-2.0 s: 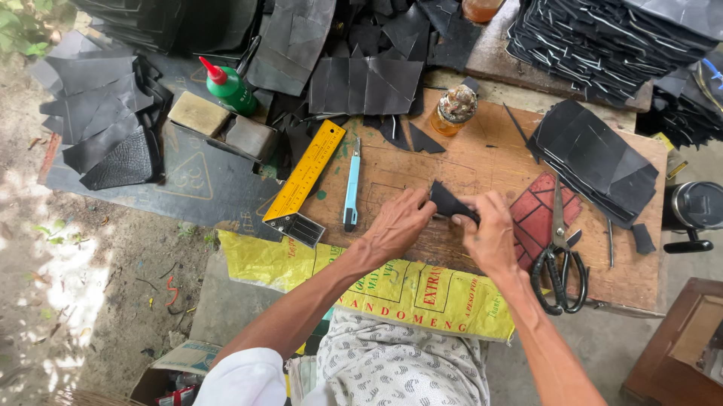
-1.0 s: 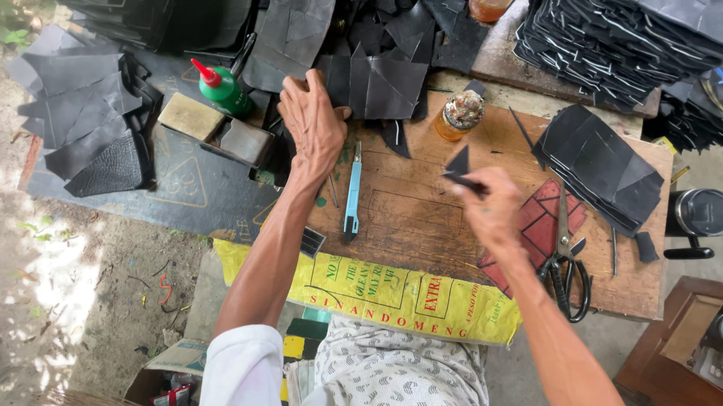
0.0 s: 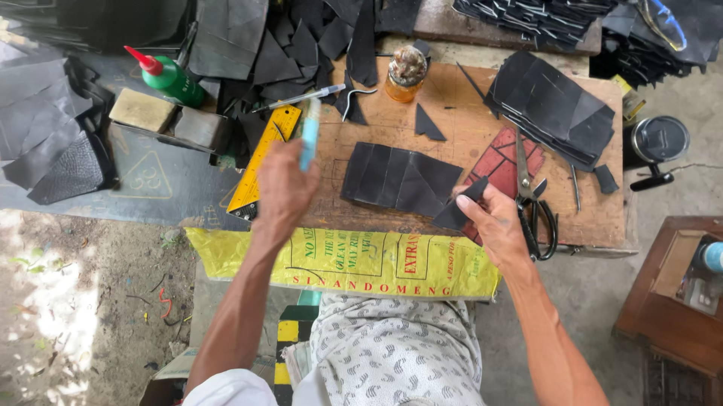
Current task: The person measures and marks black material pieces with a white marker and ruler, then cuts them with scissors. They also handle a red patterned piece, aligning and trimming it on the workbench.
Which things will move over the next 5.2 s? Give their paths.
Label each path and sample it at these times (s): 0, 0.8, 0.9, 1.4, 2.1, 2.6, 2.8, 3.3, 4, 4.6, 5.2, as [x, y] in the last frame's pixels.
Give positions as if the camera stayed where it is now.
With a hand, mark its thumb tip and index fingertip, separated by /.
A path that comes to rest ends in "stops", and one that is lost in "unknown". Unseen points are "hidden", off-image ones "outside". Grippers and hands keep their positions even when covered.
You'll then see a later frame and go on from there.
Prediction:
black patchwork leather panel: [401, 179] [349, 168] [343, 169] [343, 168] [342, 169] [343, 169] [342, 168] [343, 169] [341, 170] [338, 170] [332, 167]
small black leather wedge: [461, 204] [428, 185] [416, 177] [412, 178] [413, 177] [412, 176] [412, 176] [414, 175] [408, 177] [429, 159] [426, 160]
light blue utility knife: [310, 135] [242, 127] stops
left hand: [310, 162]/[302, 144] [318, 174]/[297, 145] [311, 178]/[286, 147] [376, 200]/[381, 179] [380, 203]/[381, 180] [378, 198]/[378, 185] [381, 202]/[386, 175] [402, 209]/[405, 186] [397, 210]/[398, 189] [414, 188]/[418, 170] [378, 175]/[378, 141]
right hand: [461, 201]/[459, 192] [425, 188]/[436, 158] [425, 186]/[442, 152] [414, 206]/[417, 179] [416, 205]/[420, 180] [419, 205]/[420, 181] [421, 205]/[420, 181] [442, 198]/[434, 160] [460, 180]/[464, 180] [471, 147]/[463, 128] [431, 183]/[433, 161]

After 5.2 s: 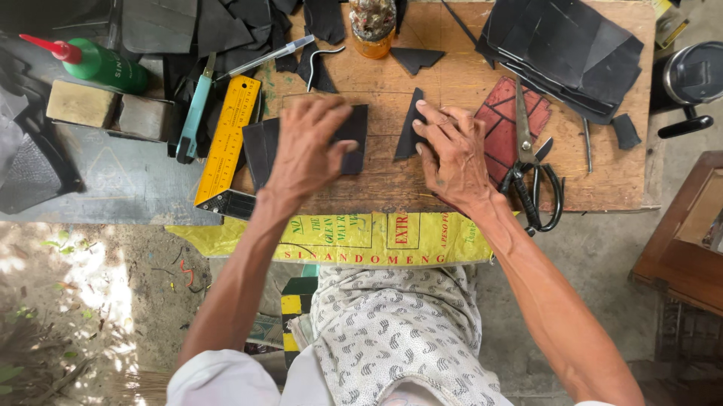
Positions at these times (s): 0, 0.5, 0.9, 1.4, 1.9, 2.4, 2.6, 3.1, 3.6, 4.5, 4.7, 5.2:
black patchwork leather panel: [305, 144] [324, 130] [333, 128] [346, 122] [348, 119] [346, 127] [346, 128] [346, 128] [346, 129] [348, 123] stops
left hand: [356, 149]/[351, 110] [358, 110]/[362, 96] [369, 114]/[372, 97] [380, 106]/[385, 94] [367, 98]/[366, 72] [308, 144]/[299, 120] [306, 147]/[296, 124] [299, 60]/[306, 52] [301, 143]/[281, 130] [290, 117]/[283, 102] [287, 120]/[283, 106] [283, 121]/[280, 107]
right hand: [418, 152]/[418, 127] [406, 161]/[413, 124] [407, 162]/[413, 126] [407, 161]/[415, 124] [405, 161]/[407, 121] stops

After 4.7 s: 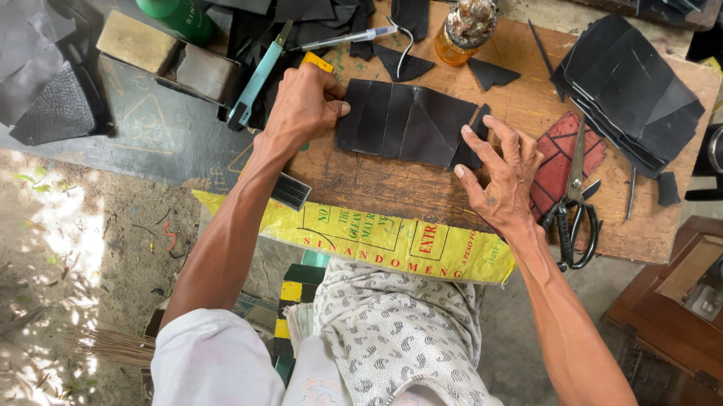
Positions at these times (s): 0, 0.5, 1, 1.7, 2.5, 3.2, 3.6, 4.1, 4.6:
left hand: [341, 107]/[340, 91] [338, 107]/[337, 92] [337, 106]/[336, 98] [336, 108]/[335, 92] [336, 110]/[334, 94] [361, 104]/[361, 92] [339, 107]/[334, 99] [426, 145]/[429, 121] [422, 152]/[455, 118]

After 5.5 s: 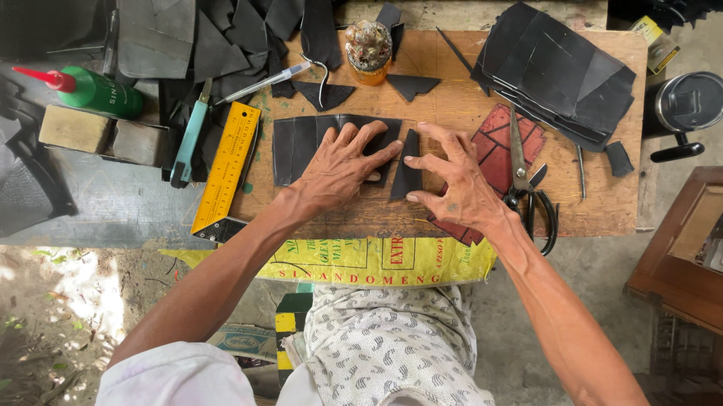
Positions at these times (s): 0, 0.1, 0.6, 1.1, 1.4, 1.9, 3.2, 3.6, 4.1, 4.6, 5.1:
small black leather wedge: [407, 167] [408, 163] [408, 158] [408, 156] [406, 158] [400, 153] stops
white marker pen: [265, 82] [265, 82] [265, 82] [265, 82] [265, 82] [137, 14] [271, 207] [320, 224] [158, 83] [263, 43] [212, 61]
left hand: [371, 173]/[398, 144] [374, 173]/[399, 145] [370, 175]/[400, 145] [372, 169]/[389, 137] [309, 109]/[317, 85] [151, 82]/[148, 70] [295, 213]/[300, 201] [348, 239]/[351, 225] [190, 96]/[142, 76] [226, 24]/[241, 22] [266, 86]/[260, 81]
right hand: [413, 202]/[409, 165] [415, 199]/[410, 161] [415, 194]/[410, 156] [414, 189]/[412, 153] [420, 186]/[412, 148] [416, 152]/[413, 140] [378, 196]/[374, 172] [373, 199]/[373, 176] [374, 180]/[375, 159] [375, 191]/[373, 175] [372, 174]/[365, 161]

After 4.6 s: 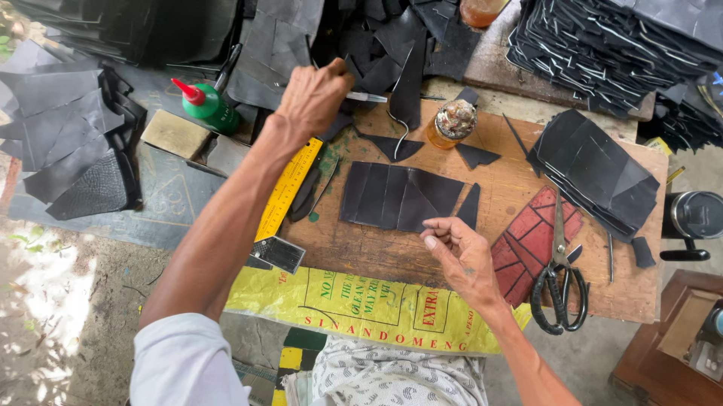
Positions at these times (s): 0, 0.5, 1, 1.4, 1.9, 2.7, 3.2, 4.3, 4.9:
white marker pen: [357, 96] [329, 105] [338, 149] [408, 161] [421, 155] [315, 85] [295, 52] [416, 62] [457, 71]
broad angular black leather scrap: hidden [388, 157] [385, 194] [429, 206] [414, 210] hidden hidden hidden hidden
left hand: [331, 75]/[343, 76] [368, 134]/[361, 128] [371, 181]/[368, 164] [416, 195]/[409, 178] [422, 188]/[411, 171] [322, 112]/[296, 104] [323, 86]/[316, 76] [412, 86]/[397, 70] [433, 59]/[447, 51]
right hand: [429, 241]/[427, 226] [433, 226]/[425, 212] [399, 222]/[402, 198] [482, 228]/[483, 214] [464, 238]/[466, 224] stops

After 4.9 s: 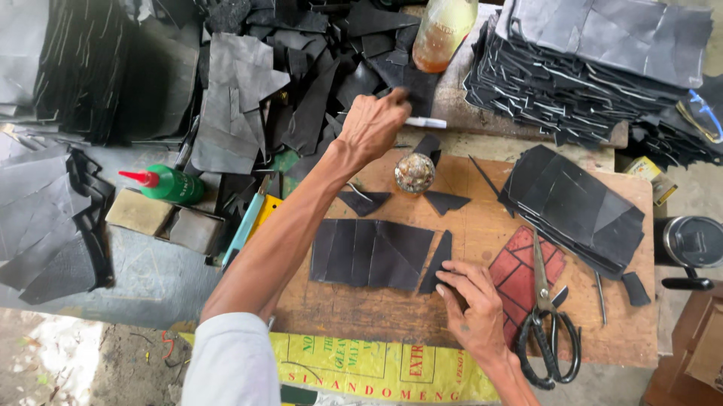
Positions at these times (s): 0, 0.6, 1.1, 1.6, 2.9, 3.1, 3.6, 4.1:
white marker pen: [416, 121] [393, 23] outside [315, 20] [248, 94] [301, 165] [316, 237] [251, 259]
long tapered black leather scrap: hidden hidden [367, 28] [341, 58] [301, 118] [347, 185] [366, 250] [413, 281]
left hand: [391, 111]/[404, 101] [370, 18]/outside [361, 11]/[351, 9] [334, 57]/[329, 55] [289, 132]/[283, 119] [335, 199]/[329, 186] [353, 261]/[354, 250] [269, 277]/[244, 262]
right hand: [442, 288]/[442, 273] [443, 290]/[442, 275] [443, 289]/[442, 275] [450, 173]/[445, 155] [402, 156]/[396, 131] [373, 212]/[378, 174] [385, 275]/[387, 231] [429, 311]/[435, 278]

